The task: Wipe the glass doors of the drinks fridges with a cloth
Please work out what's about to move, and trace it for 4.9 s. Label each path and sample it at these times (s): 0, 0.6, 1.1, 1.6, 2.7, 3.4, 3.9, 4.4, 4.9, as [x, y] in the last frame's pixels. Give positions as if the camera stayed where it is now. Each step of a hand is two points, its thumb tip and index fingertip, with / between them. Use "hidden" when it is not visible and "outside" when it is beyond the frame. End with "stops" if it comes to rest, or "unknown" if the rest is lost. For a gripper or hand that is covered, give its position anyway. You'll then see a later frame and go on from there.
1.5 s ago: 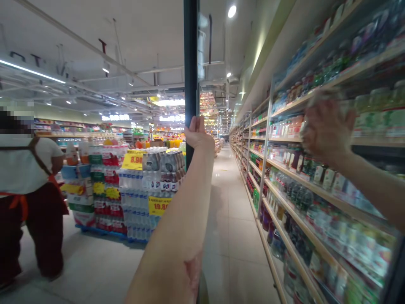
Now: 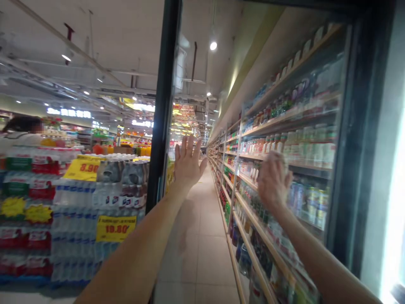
small off-white cleaning cloth: [275, 165] [323, 171] [333, 176] [276, 173] [308, 202] [229, 201] [246, 195] [271, 188] [302, 193]
left hand: [207, 159]/[201, 140] [205, 158]/[200, 140] [205, 158]/[200, 141] [199, 176]/[197, 159] [190, 196]/[191, 179] [188, 195]/[190, 180] [189, 193]/[190, 178] stops
right hand: [258, 178]/[260, 163] [292, 172]/[303, 160] [303, 174]/[315, 163] [261, 186]/[264, 171] [276, 204]/[288, 189] [231, 215]/[225, 201] [250, 197]/[245, 184] [254, 201]/[256, 186] [272, 201]/[279, 187]

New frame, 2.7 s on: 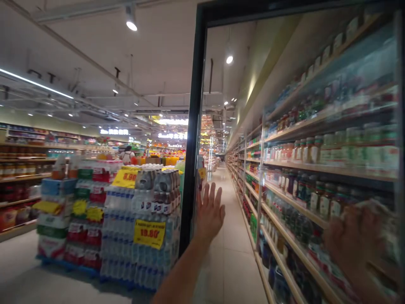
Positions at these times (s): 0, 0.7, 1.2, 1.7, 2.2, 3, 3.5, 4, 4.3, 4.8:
small off-white cleaning cloth: [370, 220] [263, 213] [282, 207] [313, 200] [359, 208] [272, 235] [281, 202] [356, 186] [315, 177] [331, 150]
left hand: [221, 204]/[221, 188] [219, 204]/[220, 189] [220, 202]/[221, 187] [220, 200]/[221, 186] [221, 201]/[221, 187] [220, 200]/[220, 186] [221, 201]/[221, 187] [222, 199]/[221, 185] [237, 179]/[232, 162] unknown
right hand: [322, 219]/[336, 202] [266, 228]/[258, 212] [287, 209]/[279, 194] [292, 214]/[293, 197] [316, 216]/[324, 199] [279, 252]/[267, 234] [286, 213]/[281, 195] [314, 193]/[327, 176] [306, 191]/[306, 172] [317, 166]/[320, 148]

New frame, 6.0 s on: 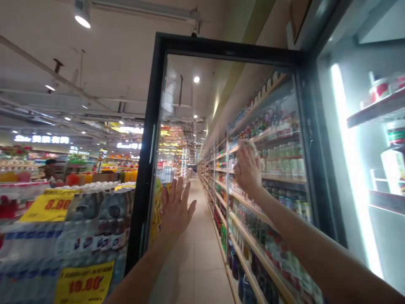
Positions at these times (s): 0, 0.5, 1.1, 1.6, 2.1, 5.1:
small off-white cleaning cloth: [247, 152] [223, 165] [233, 167] [243, 181] [213, 240] [181, 179]
left hand: [193, 199]/[190, 183] [233, 173]/[230, 159] [238, 179]/[239, 164] [238, 184]/[243, 168] [222, 233]/[221, 211] [196, 200]/[194, 180]
right hand: [238, 166]/[237, 152] [244, 179]/[249, 160] [256, 176]/[257, 160] [258, 176]/[259, 160] [257, 173]/[258, 159] [255, 192]/[252, 177]

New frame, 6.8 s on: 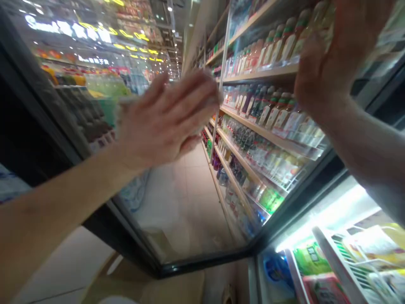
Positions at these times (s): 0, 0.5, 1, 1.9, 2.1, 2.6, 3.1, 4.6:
small off-white cleaning cloth: [174, 101] hidden hidden outside [180, 80] [173, 138] [208, 145] [230, 114]

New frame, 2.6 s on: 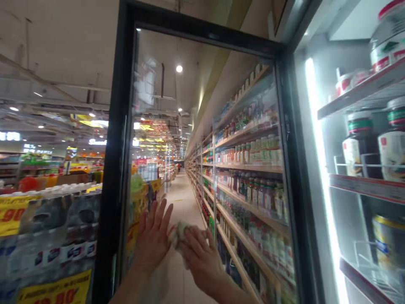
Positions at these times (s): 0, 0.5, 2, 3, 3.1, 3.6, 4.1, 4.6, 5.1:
small off-white cleaning cloth: [184, 236] [206, 237] [216, 214] [236, 155] [269, 145] [244, 124] [217, 128] [263, 134] [260, 135]
left hand: [173, 225]/[173, 206] [173, 224]/[173, 207] [172, 233]/[171, 216] [163, 194]/[152, 175] [163, 194]/[153, 175] [162, 194]/[152, 175] [162, 189]/[156, 172] [168, 155]/[164, 136] [167, 155]/[163, 136]
right hand: [204, 244]/[192, 231] [221, 250]/[212, 235] [228, 230]/[221, 215] [241, 165]/[237, 154] [255, 152]/[255, 140] [231, 139]/[231, 126] [211, 146]/[207, 133] [246, 143]/[252, 131] [245, 147]/[247, 135]

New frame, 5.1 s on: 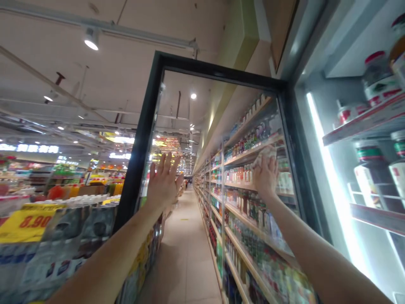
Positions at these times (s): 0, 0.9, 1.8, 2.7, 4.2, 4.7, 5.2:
small off-white cleaning cloth: [266, 159] [268, 168] [250, 166] [194, 158] [170, 176] [184, 177] [206, 165]
left hand: [181, 175]/[178, 158] [180, 175]/[178, 159] [180, 176]/[178, 161] [200, 165]/[197, 152] [184, 199]/[189, 183] [195, 199]/[199, 181] [218, 187]/[219, 170]
right hand: [252, 169]/[255, 157] [256, 179]/[256, 167] [246, 183]/[245, 170] [236, 182]/[236, 169] [238, 185]/[235, 172] [239, 188]/[237, 173] [251, 188]/[250, 173]

